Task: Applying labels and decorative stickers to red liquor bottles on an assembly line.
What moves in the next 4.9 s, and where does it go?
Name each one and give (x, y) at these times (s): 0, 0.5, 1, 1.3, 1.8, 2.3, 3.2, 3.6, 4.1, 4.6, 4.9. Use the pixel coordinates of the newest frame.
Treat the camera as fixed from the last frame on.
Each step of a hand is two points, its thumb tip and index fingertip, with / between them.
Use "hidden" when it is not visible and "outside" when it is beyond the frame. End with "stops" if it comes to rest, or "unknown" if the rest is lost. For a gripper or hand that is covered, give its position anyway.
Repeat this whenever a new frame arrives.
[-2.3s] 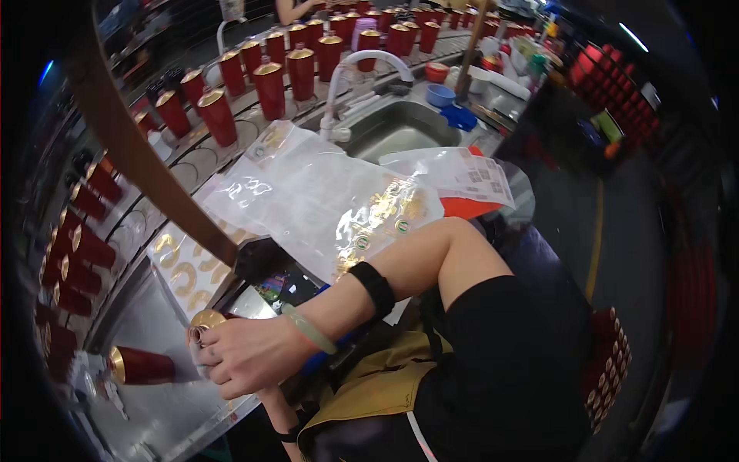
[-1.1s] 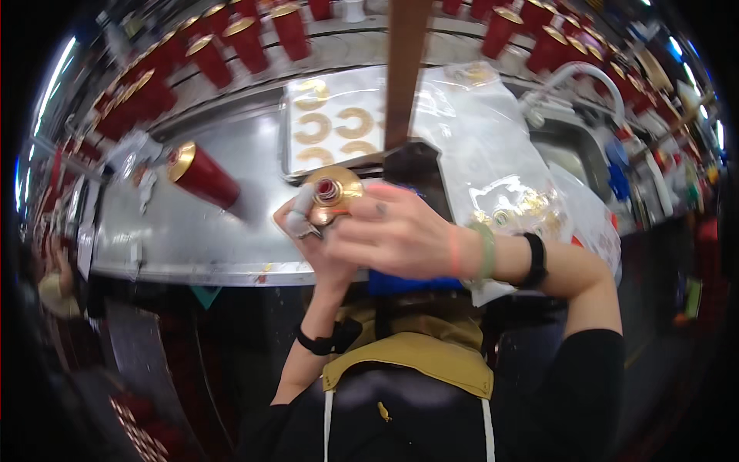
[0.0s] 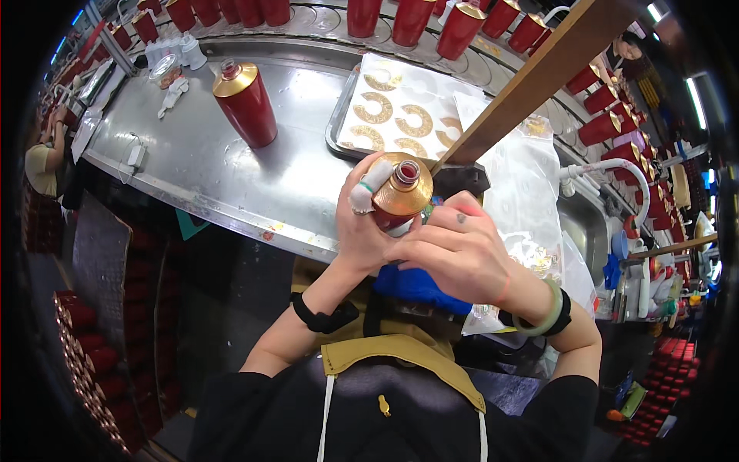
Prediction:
red liquor bottle with gold shoulder: (398, 194) (401, 190) (399, 187) (400, 184) (395, 182) (385, 186) (396, 196) (393, 195) (395, 192) (390, 189) (388, 191)
dark green scraper card: (425, 216) (414, 211) (403, 207) (417, 203) (443, 197) (437, 208) (426, 225) (402, 209) (405, 202) (408, 195) (405, 210)
left hand: (422, 214)/(384, 162) (422, 212)/(387, 159) (420, 211)/(389, 155) (423, 204)/(382, 154) (419, 207)/(383, 161) (409, 204)/(363, 170) (417, 212)/(371, 168) (421, 219)/(374, 164) (417, 214)/(374, 166) (414, 209)/(372, 162) (415, 215)/(373, 159)
right hand: (424, 246)/(407, 239) (426, 247)/(408, 241) (435, 224)/(421, 217) (431, 231)/(415, 223) (450, 205)/(438, 191) (417, 236)/(396, 228) (428, 249)/(409, 244) (433, 229)/(415, 224) (431, 252)/(412, 247) (435, 226)/(416, 215) (439, 231)/(418, 217)

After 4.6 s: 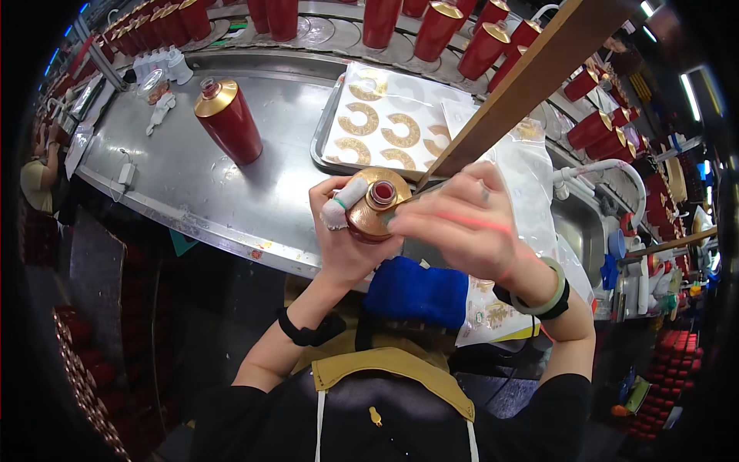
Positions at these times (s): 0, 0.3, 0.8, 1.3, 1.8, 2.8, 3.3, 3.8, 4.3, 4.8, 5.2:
red liquor bottle with gold shoulder: (376, 207) (374, 209) (376, 202) (379, 203) (380, 205) (381, 203) (383, 211) (387, 213) (367, 191) (439, 269) (440, 257)
dark green scraper card: (393, 216) (390, 231) (434, 203) (405, 234) (383, 253) (390, 275) (414, 166) (359, 142) (478, 236) hidden hidden
left hand: (402, 226)/(356, 181) (403, 233)/(358, 177) (392, 232)/(360, 173) (406, 227)/(358, 177) (405, 233)/(359, 177) (408, 229)/(362, 172) (405, 240)/(370, 176) (402, 249)/(385, 186) (392, 221)/(361, 169) (438, 229)/(447, 234) (441, 223)/(429, 208)
right hand: (422, 247)/(401, 237) (425, 251)/(403, 239) (451, 220)/(442, 200) (406, 272)/(384, 258) (416, 267)/(395, 259) (411, 267)/(398, 257) (418, 155)/(414, 134) (358, 146)/(349, 129) (474, 229)/(471, 215) (463, 262)/(472, 229) (472, 258)/(478, 227)

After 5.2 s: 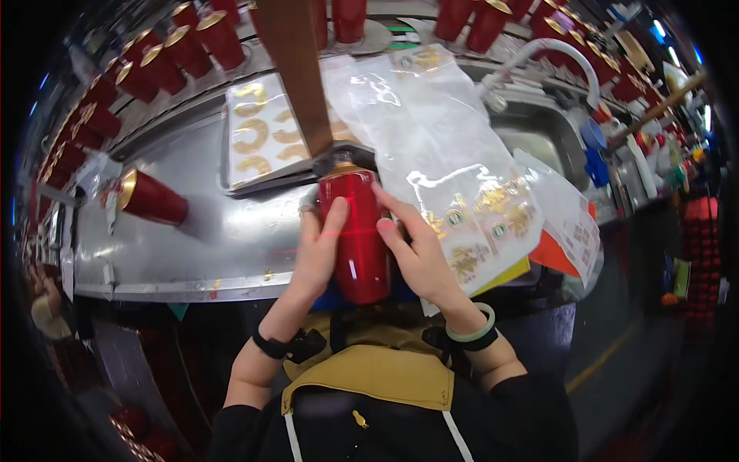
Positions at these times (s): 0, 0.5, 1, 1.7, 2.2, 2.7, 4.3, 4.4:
dark green scraper card: hidden hidden (527, 150) (503, 108) (517, 122) (530, 136) hidden hidden
gold character label decal: (420, 60) (420, 60) (420, 60) (420, 60) (420, 60) (420, 60) (459, 122) (463, 122)
left hand: (341, 200)/(336, 188) (365, 241)/(328, 197) (368, 247)/(314, 193) (365, 245)/(326, 204) (355, 243)/(315, 202) (357, 240)/(320, 200) (365, 245)/(324, 198) (366, 245)/(324, 197)
right hand: (384, 221)/(382, 186) (490, 138)/(489, 136) (516, 137)/(513, 137) (490, 105)/(486, 106) (485, 108)/(488, 97) (537, 123)/(540, 120) (467, 135)/(468, 128) (473, 132)/(477, 124)

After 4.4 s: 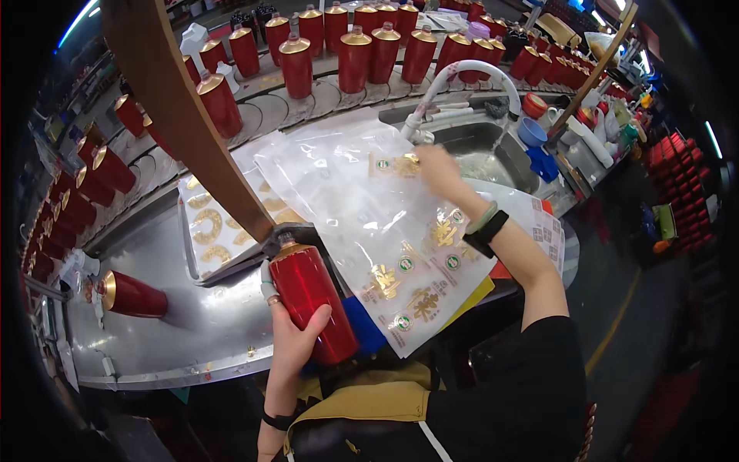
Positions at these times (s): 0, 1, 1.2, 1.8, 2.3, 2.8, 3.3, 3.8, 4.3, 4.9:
dark green scraper card: hidden (416, 192) (411, 224) (319, 238) (351, 234) (346, 258) (342, 255) (345, 260) (348, 265) (349, 267)
gold character label decal: (396, 165) (289, 269) (229, 352) (292, 301) (299, 297) (293, 298) (294, 298) (298, 300) (293, 298) (287, 290)
left hand: (325, 306)/(280, 271) (313, 295)/(291, 265) (305, 288)/(295, 264) (336, 321)/(296, 284) (342, 326)/(285, 274) (346, 333)/(287, 277) (353, 331)/(285, 274) (358, 342)/(296, 287) (348, 334)/(292, 285) unknown
right hand: (410, 171)/(412, 161) (381, 187)/(376, 180) (370, 234)/(361, 230) (297, 253)/(293, 245) (313, 243)/(316, 223) (310, 269)/(313, 240) (303, 270)/(312, 237) (303, 282)/(312, 237) (308, 279)/(316, 240) (310, 283)/(317, 241)

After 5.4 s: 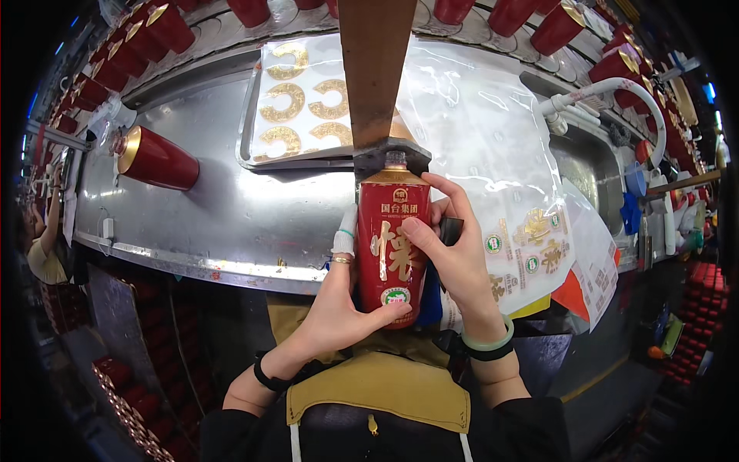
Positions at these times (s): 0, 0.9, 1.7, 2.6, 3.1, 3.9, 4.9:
dark green scraper card: (450, 231) (451, 232) (450, 230) (452, 234) (451, 235) (383, 217) (474, 221)
left hand: (407, 304)/(362, 214) (388, 284)/(357, 211) (401, 305)/(359, 217) (402, 307)/(359, 219) unknown
right hand: (400, 227)/(422, 181) (406, 214)/(423, 172) (402, 223)/(423, 177) (402, 232)/(424, 182) (401, 233)/(423, 182) (418, 225)/(384, 201) (475, 217)/(479, 194)

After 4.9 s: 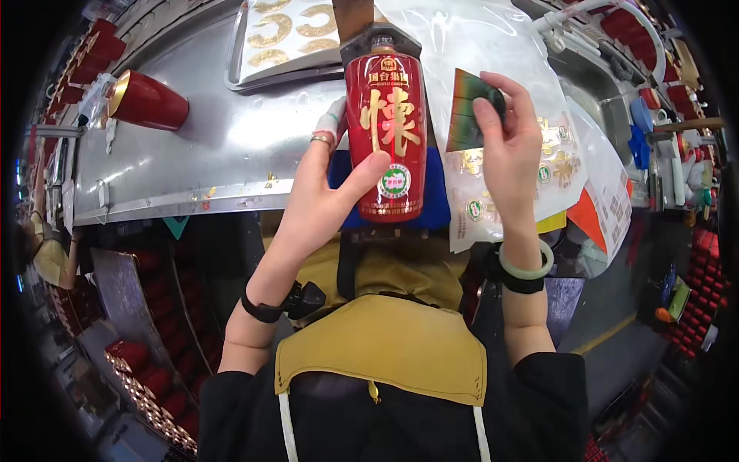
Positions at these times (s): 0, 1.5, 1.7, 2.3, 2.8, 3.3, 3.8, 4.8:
dark green scraper card: (473, 111) (443, 176) (441, 217) (419, 251) (417, 252) (438, 228) (447, 183) (443, 127)
left hand: (390, 161)/(355, 111) (382, 181)/(340, 119) (391, 201)/(342, 122) (391, 200)/(349, 124) unknown
right hand: (473, 104)/(475, 83) (447, 169)/(449, 142) (439, 207)/(445, 182) (415, 241)/(420, 219) (411, 242)/(418, 222) (441, 218)/(441, 199) (404, 182)/(427, 176) (387, 131)/(417, 121)

